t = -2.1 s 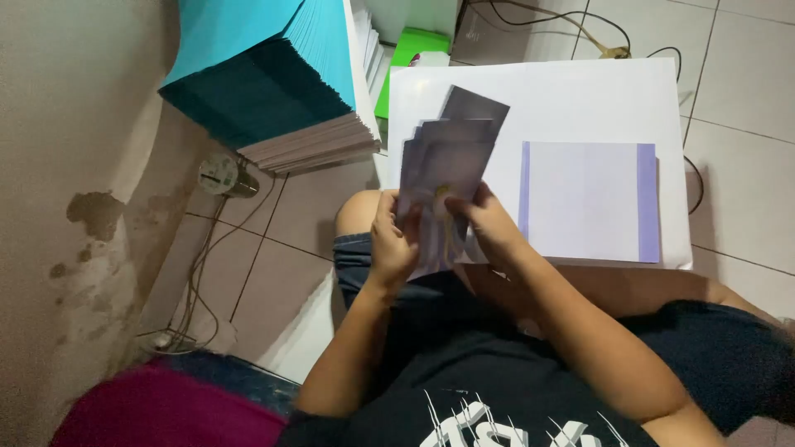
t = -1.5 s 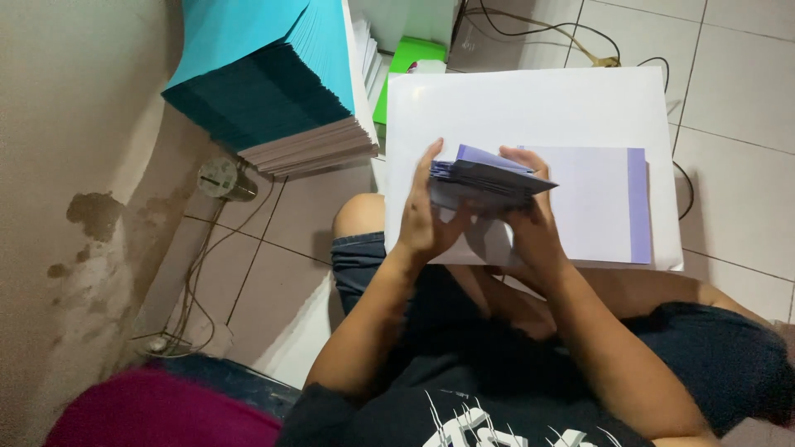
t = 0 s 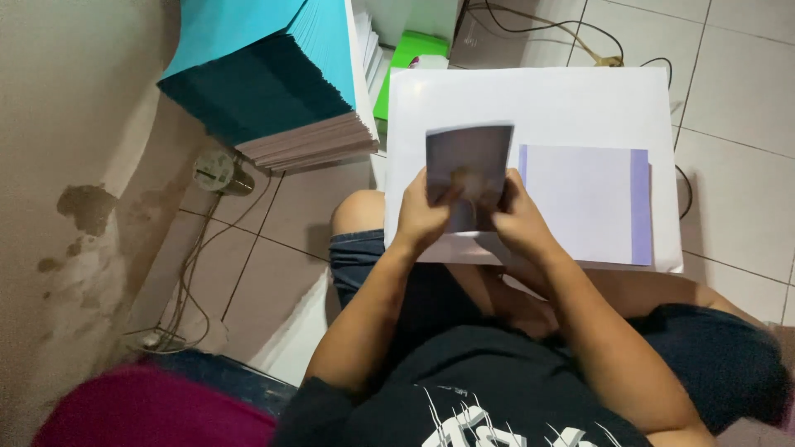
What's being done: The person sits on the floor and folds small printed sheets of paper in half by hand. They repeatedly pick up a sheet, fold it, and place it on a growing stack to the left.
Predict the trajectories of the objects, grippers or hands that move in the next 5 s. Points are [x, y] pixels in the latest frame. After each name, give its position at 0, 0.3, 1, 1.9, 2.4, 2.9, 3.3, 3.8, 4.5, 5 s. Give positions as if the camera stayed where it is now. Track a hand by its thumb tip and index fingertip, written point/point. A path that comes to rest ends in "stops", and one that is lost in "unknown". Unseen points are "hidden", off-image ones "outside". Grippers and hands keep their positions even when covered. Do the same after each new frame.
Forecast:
lavender printed sheet with gold design: [585, 205] [585, 205] [585, 205] [585, 205] [585, 205] [585, 207] [588, 206] [584, 207] [546, 204] [548, 207]
left hand: [465, 182]/[453, 169] [464, 169]/[423, 137] [473, 172]/[467, 147] [473, 178]/[468, 150] [475, 175]/[476, 141] [596, 249]/[603, 210] [579, 243]/[586, 207] [577, 243]/[585, 207] [573, 218]/[579, 184] [568, 221]/[563, 184]
right hand: [485, 207]/[488, 181] [472, 188]/[485, 173] [487, 204]/[501, 176] [493, 170]/[488, 139] [573, 261]/[577, 224] [627, 247]/[661, 228] [655, 246]/[661, 227] [668, 240]/[673, 224] [583, 255]/[575, 218] [579, 208]/[571, 170]

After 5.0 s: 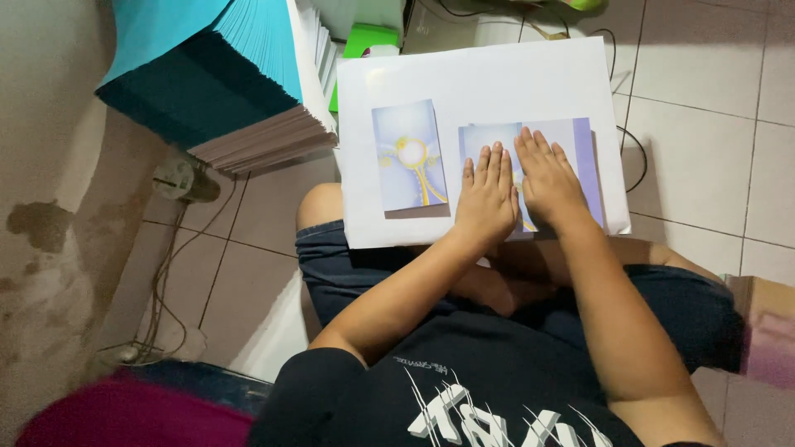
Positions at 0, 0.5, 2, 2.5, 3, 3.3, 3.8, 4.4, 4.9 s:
lavender printed sheet with gold design: [499, 179] [504, 179] [411, 156] stops
lavender printed sheet with gold design: [553, 174] [553, 174] [553, 174] [538, 173] [493, 177] [492, 174] [493, 177] [494, 180] [490, 189]
left hand: [514, 189]/[507, 154] [514, 191]/[506, 155] [542, 212]/[542, 172] [532, 210]/[529, 169] [509, 179]/[502, 142] [510, 186]/[504, 151] [510, 189]/[504, 152] [510, 189]/[503, 152] [507, 242]/[528, 207]
right hand: [528, 177]/[515, 140] [527, 165]/[515, 132] [563, 201]/[579, 170] [587, 199]/[596, 169] [530, 220]/[521, 187] [527, 200]/[520, 166] [521, 221]/[522, 183] [516, 189]/[526, 154] [539, 201]/[561, 166]

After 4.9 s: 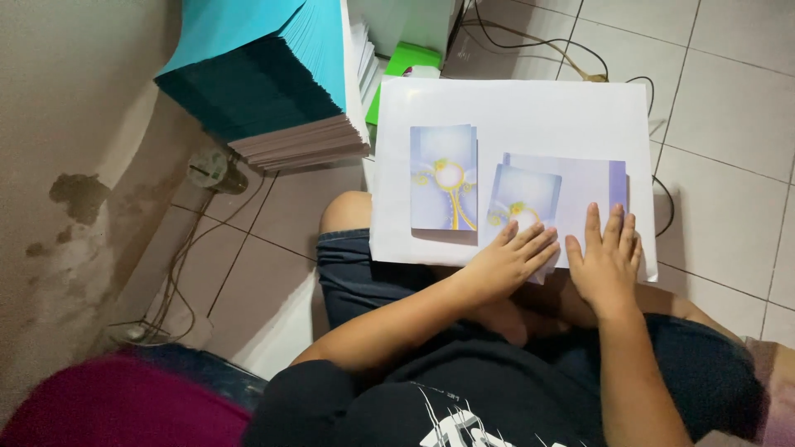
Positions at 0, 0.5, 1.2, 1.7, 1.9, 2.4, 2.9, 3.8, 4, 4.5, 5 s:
lavender printed sheet with gold design: [520, 221] [444, 177] stops
lavender printed sheet with gold design: [571, 211] [571, 211] [571, 211] [568, 213] [566, 214] [565, 214] [566, 214] [526, 211] stops
left hand: [529, 275]/[556, 243] [466, 222]/[480, 193] [568, 248]/[568, 206] [560, 248]/[561, 205] [559, 249]/[561, 205] [559, 249]/[560, 205] [554, 256]/[554, 229] [550, 221]/[558, 190] [544, 228]/[548, 193] [543, 225]/[535, 189] [540, 226]/[536, 189]
right hand: [567, 239]/[592, 208] [570, 238]/[595, 204] [590, 239]/[641, 221] [608, 246]/[640, 220] [600, 247]/[641, 220] [610, 245]/[633, 218] [628, 239]/[645, 213] [554, 261]/[554, 230] [555, 254]/[550, 218] [554, 228]/[557, 194] [545, 190]/[555, 158]

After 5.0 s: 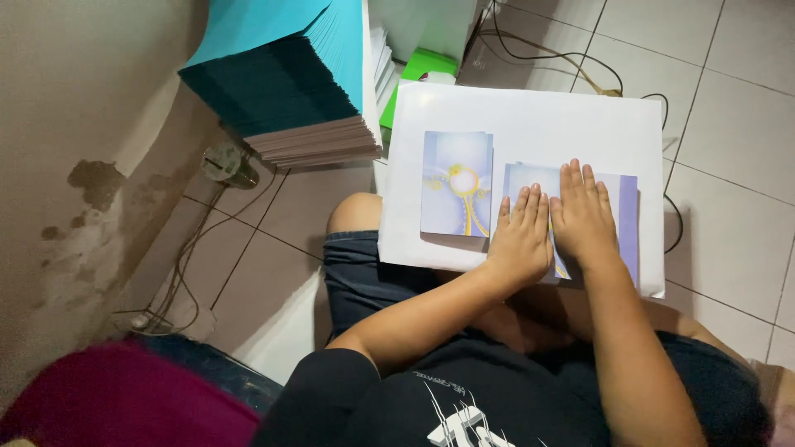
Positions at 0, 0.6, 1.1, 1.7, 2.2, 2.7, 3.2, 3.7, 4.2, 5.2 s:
lavender printed sheet with gold design: [535, 220] [536, 222] [532, 218] [470, 167] [456, 181] stops
lavender printed sheet with gold design: [593, 227] [593, 227] [593, 227] [593, 227] [593, 227] [593, 227] [584, 222] [587, 221] [545, 219] [540, 214]
left hand: [546, 236]/[543, 198] [545, 241]/[544, 201] [578, 274]/[575, 230] [491, 217]/[509, 193] [545, 231]/[547, 195] [571, 247]/[575, 209] [568, 246]/[569, 209] [565, 246]/[568, 210] [557, 218]/[563, 181] [550, 226]/[548, 188]
right hand: [552, 200]/[564, 170] [552, 205]/[563, 172] [598, 243]/[610, 218] [594, 241]/[614, 211] [592, 237]/[614, 210] [610, 247]/[640, 238] [616, 247]/[640, 236] [664, 241]/[584, 237] [559, 262]/[561, 227] [558, 226]/[563, 191]

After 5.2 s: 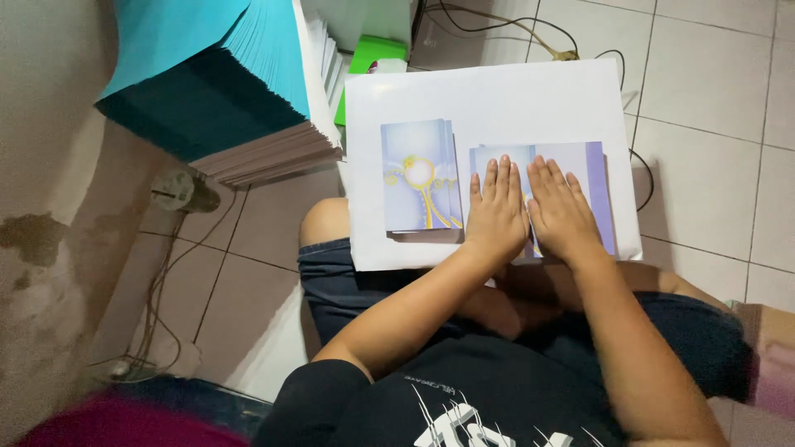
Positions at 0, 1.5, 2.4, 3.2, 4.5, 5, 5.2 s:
lavender printed sheet with gold design: [420, 175] [359, 117] [379, 118] [394, 139] hidden hidden hidden
lavender printed sheet with gold design: [507, 201] [418, 148] [397, 151] [419, 164] stops
left hand: [521, 206]/[514, 167] [406, 167]/[421, 144] [373, 114]/[334, 102] [389, 141]/[366, 123] [411, 167]/[393, 156] [529, 221]/[536, 191] [546, 229]/[552, 195]
right hand: [530, 204]/[530, 167] [559, 208]/[562, 193] [427, 195]/[449, 159] [409, 227]/[443, 160] [415, 200]/[445, 153] [589, 212]/[616, 193] [580, 223]/[610, 207]

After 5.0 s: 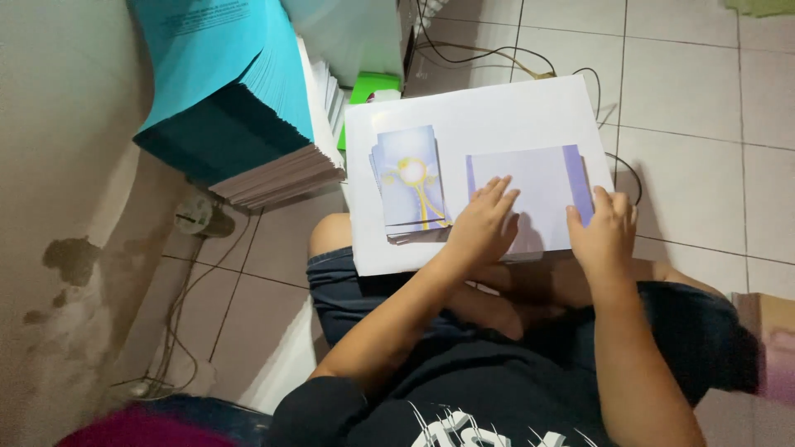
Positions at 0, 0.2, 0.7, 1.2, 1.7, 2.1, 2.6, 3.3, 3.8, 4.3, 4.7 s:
lavender printed sheet with gold design: [529, 201] [529, 201] [532, 199] [524, 199] [486, 206] [498, 207] [492, 206] [409, 176] stops
lavender printed sheet with gold design: hidden hidden hidden hidden [537, 199] [537, 199] [537, 199] [537, 199] [537, 199] [533, 195] [500, 199]
left hand: [515, 219]/[517, 191] [532, 227]/[535, 195] [531, 226]/[527, 194] [526, 226]/[524, 194] [504, 191]/[495, 156] [507, 204]/[501, 172] [514, 209]/[505, 177] [419, 215]/[429, 186] [536, 231]/[539, 197] [525, 227]/[526, 193] [504, 189]/[474, 151]
right hand: [572, 209]/[595, 190] [565, 221]/[593, 205] [593, 219]/[597, 197] [572, 214]/[583, 190] [514, 238]/[517, 207] [516, 184]/[507, 158] [534, 225]/[545, 195] [538, 224]/[544, 193] [538, 223]/[553, 192] [568, 220]/[563, 199] [526, 245]/[521, 211]

